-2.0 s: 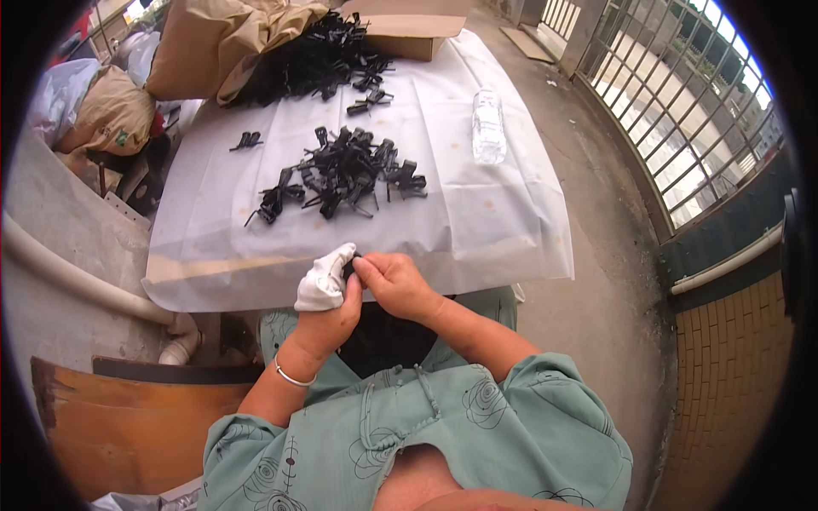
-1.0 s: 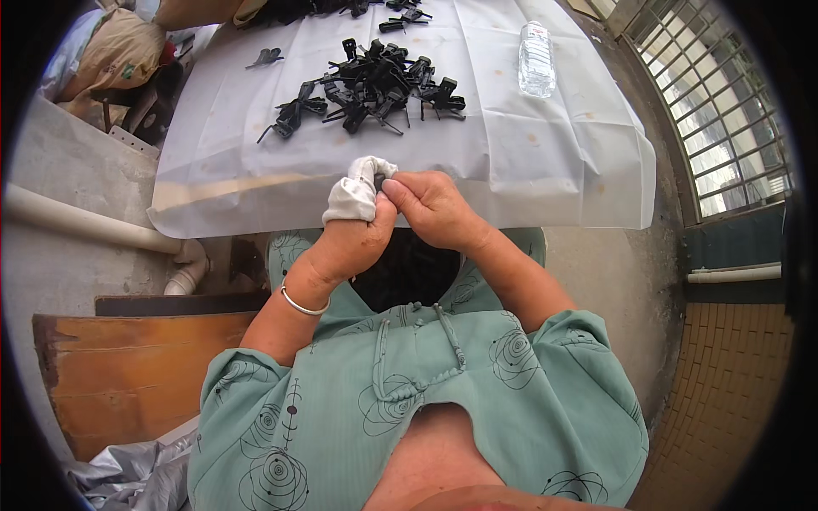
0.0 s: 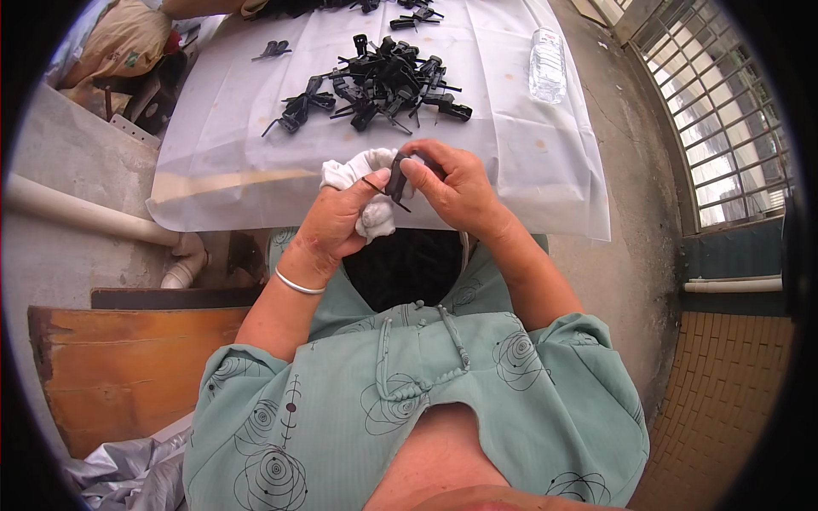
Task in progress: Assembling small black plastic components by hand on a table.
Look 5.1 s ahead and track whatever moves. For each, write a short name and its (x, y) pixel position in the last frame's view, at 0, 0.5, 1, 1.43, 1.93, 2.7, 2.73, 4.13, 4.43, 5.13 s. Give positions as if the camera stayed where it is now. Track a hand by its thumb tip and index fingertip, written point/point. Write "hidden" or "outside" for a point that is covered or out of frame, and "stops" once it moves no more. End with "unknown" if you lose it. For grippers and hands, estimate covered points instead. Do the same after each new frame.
small trimming knife: (424, 161) hidden hidden hidden (406, 192) hidden hidden hidden hidden hidden
black plastic clip: (397, 176) (385, 171) (387, 172) (370, 184) (353, 167) (373, 186) (373, 186) hidden hidden hidden
black plastic clip: (363, 118) (363, 118) (363, 118) (363, 118) (363, 118) (363, 118) (363, 118) (382, 173) (375, 173) (371, 178)
left hand: (382, 165)/(398, 159) (389, 186)/(389, 160) (386, 186)/(388, 159) (375, 188)/(375, 165) (367, 178)/(368, 149) (380, 195)/(383, 170) (376, 193)/(379, 166) (382, 184)/(381, 159) (381, 183)/(375, 157) (379, 192)/(394, 174)
right hand: (403, 165)/(403, 157) (399, 164)/(405, 174) (399, 174)/(397, 198) (378, 171)/(376, 193) (393, 194)/(393, 180) (382, 188)/(391, 202) (389, 175)/(399, 187) (388, 173)/(392, 188) (387, 173)/(388, 189) (391, 172)/(398, 179)

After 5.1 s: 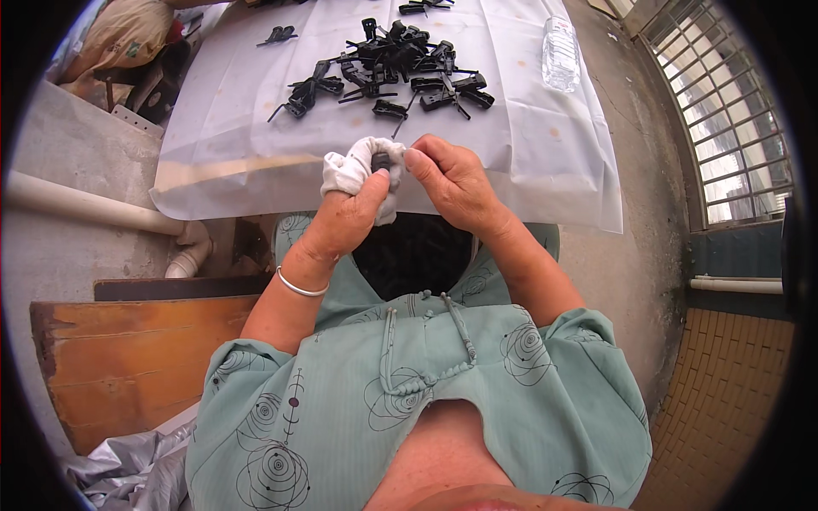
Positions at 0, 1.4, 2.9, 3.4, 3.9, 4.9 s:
black plastic clip: (390, 110) (381, 140) (365, 146) (386, 166) hidden hidden
black plastic clip: (437, 100) (437, 100) (437, 100) (437, 100) (437, 100) (386, 153)
left hand: (389, 177)/(404, 160) (375, 142)/(370, 129) (376, 154)/(376, 127) (393, 176)/(400, 154) (391, 186)/(391, 162) (391, 170)/(391, 144)
right hand: (402, 158)/(409, 165) (401, 170)/(391, 161) (407, 177)/(406, 169) (399, 170)/(405, 176) (458, 117)/(469, 122) (397, 150)/(407, 161)

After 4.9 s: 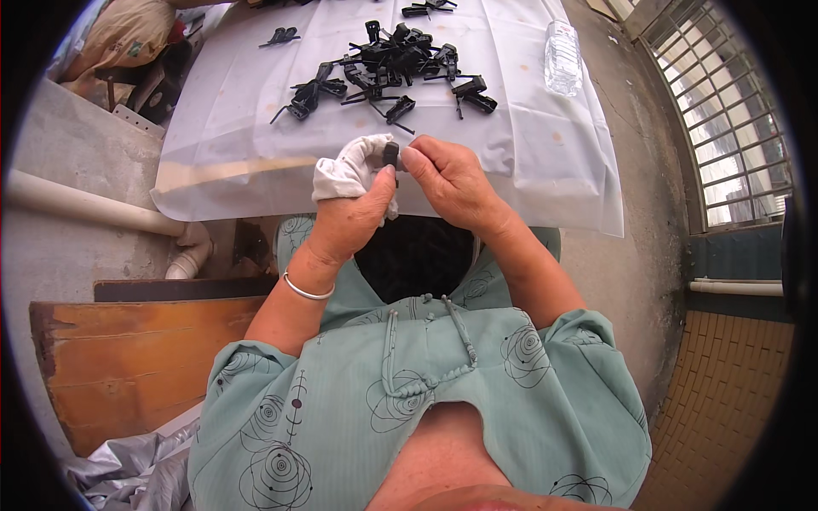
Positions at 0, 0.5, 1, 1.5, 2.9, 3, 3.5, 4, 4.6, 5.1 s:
black plastic clip: (400, 109) (400, 109) (400, 109) (400, 109) (397, 157) (391, 156) (391, 160) (388, 166) (397, 190) hidden
black plastic clip: (482, 102) (482, 102) (482, 102) (482, 102) (482, 102) (482, 102) (482, 102) (482, 102) (482, 102) (468, 116)
black plastic clip: (470, 87) (470, 87) (470, 87) (470, 87) (470, 87) (470, 87) (470, 87) (470, 87) (470, 87) (423, 107)
left hand: (394, 173)/(394, 147) (393, 170)/(389, 143) (394, 178)/(404, 153) (388, 181)/(395, 161) (398, 167)/(402, 142) (394, 168)/(395, 141) (394, 172)/(388, 145) (390, 176)/(401, 151) (396, 193)/(401, 172) (392, 164)/(395, 142)
right hand: (401, 153)/(411, 164) (402, 165)/(407, 178) (402, 174)/(405, 163) (394, 174)/(400, 187) (401, 152)/(408, 159) (401, 154)/(406, 166) (399, 160)/(402, 175) (404, 175)/(405, 169) (419, 166)/(424, 178) (455, 129)/(471, 121)

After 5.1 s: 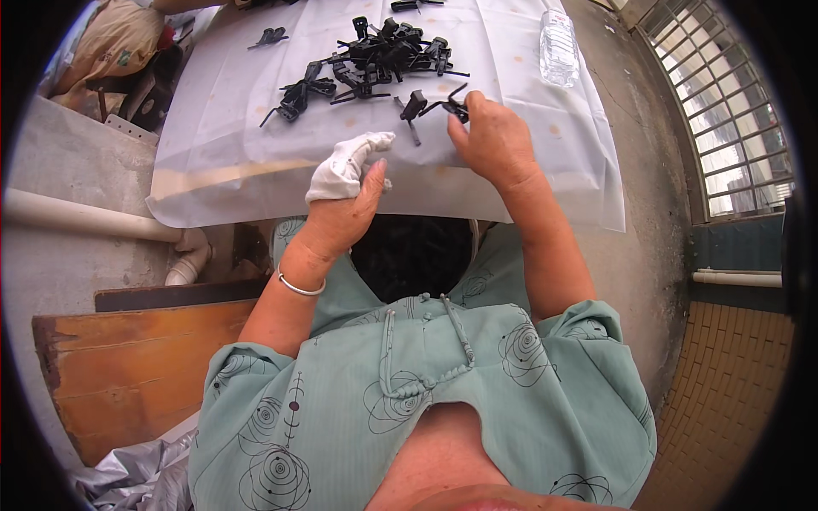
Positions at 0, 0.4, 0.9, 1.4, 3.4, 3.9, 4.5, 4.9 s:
small trimming knife: hidden hidden (424, 155) hidden (405, 186) (407, 182) (411, 178) (413, 175)
black plastic clip: (460, 112) (427, 173) (393, 179) (379, 175) hidden hidden hidden hidden
black plastic clip: (414, 105) (430, 110) (430, 110) (430, 110) (366, 155) (378, 166) (373, 174) (354, 157)
left hand: (384, 164)/(386, 142) (399, 187)/(408, 165) (388, 181)/(392, 152) (388, 180)/(387, 154) (349, 152)/(364, 145) (382, 178)/(382, 152) (376, 184)/(375, 157) (366, 167)/(367, 141)
right hand: (449, 126)/(465, 117) (410, 191)/(421, 181) (397, 172)/(410, 157) (393, 167)/(396, 184) (389, 185)/(393, 173) (385, 159)/(395, 170) (376, 168)/(375, 188) (396, 185)/(398, 177)

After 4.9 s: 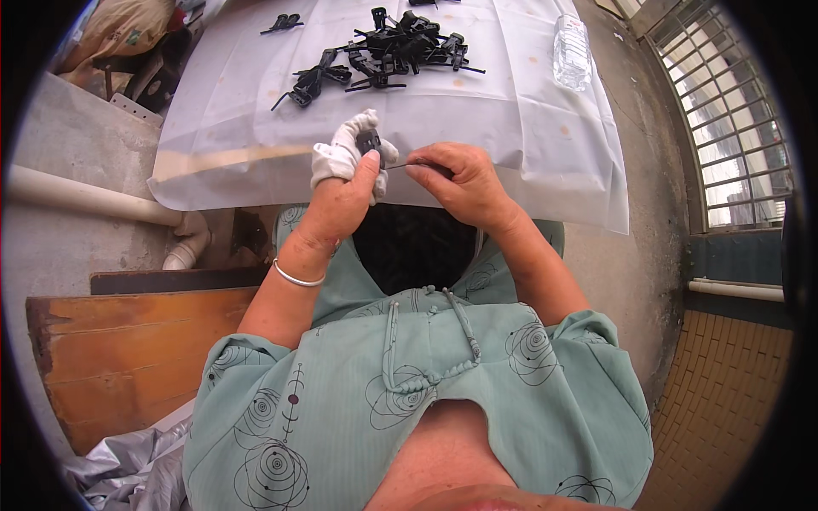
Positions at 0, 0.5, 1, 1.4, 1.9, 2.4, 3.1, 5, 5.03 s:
small trimming knife: (424, 165) hidden hidden hidden (395, 169) hidden hidden (417, 137) (415, 147)
black plastic clip: (368, 143) (379, 156) (356, 162) hidden hidden hidden hidden hidden hidden
black plastic clip: (377, 77) (377, 77) (377, 77) (376, 74) (375, 140) (381, 143) (380, 152) hidden hidden
left hand: (379, 154)/(381, 128) (388, 167)/(395, 146) (369, 174)/(368, 152) (385, 200)/(393, 174) (362, 139)/(373, 132) (388, 158)/(390, 133) (382, 165)/(383, 136) (362, 153)/(374, 148) (354, 145)/(369, 140)
right hand: (407, 174)/(409, 166) (392, 161)/(401, 170) (368, 164)/(379, 176) (386, 89)/(396, 91) (395, 172)/(397, 161) (391, 139)/(405, 152) (384, 153)/(380, 174) (399, 144)/(405, 133) (397, 152)/(402, 139)

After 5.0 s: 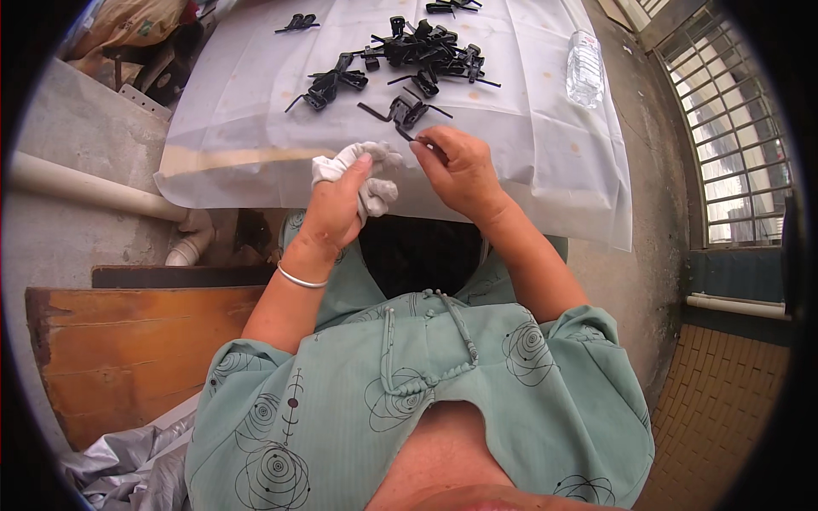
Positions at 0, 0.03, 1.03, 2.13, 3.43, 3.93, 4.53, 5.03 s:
small trimming knife: (432, 147) (430, 157) hidden (436, 171) hidden hidden (449, 139) hidden
black plastic clip: (399, 110) (392, 120) (401, 157) (384, 143) hidden hidden hidden hidden
black plastic clip: (415, 114) (415, 114) (415, 114) (415, 114) (409, 129) (426, 182) (420, 155) (413, 162)
left hand: (377, 160)/(388, 156) (370, 152)/(385, 148) (406, 176)/(403, 148) (391, 150)/(395, 129) (383, 172)/(392, 146) (427, 192)/(426, 161) (409, 158)/(420, 140) (411, 179)/(412, 150)
right hand: (413, 153)/(420, 143) (412, 161)/(417, 149) (410, 159)/(417, 177) (423, 176)/(425, 170) (445, 121)/(452, 119) (434, 178)/(427, 177) (418, 144)/(436, 156) (413, 169)/(417, 186)

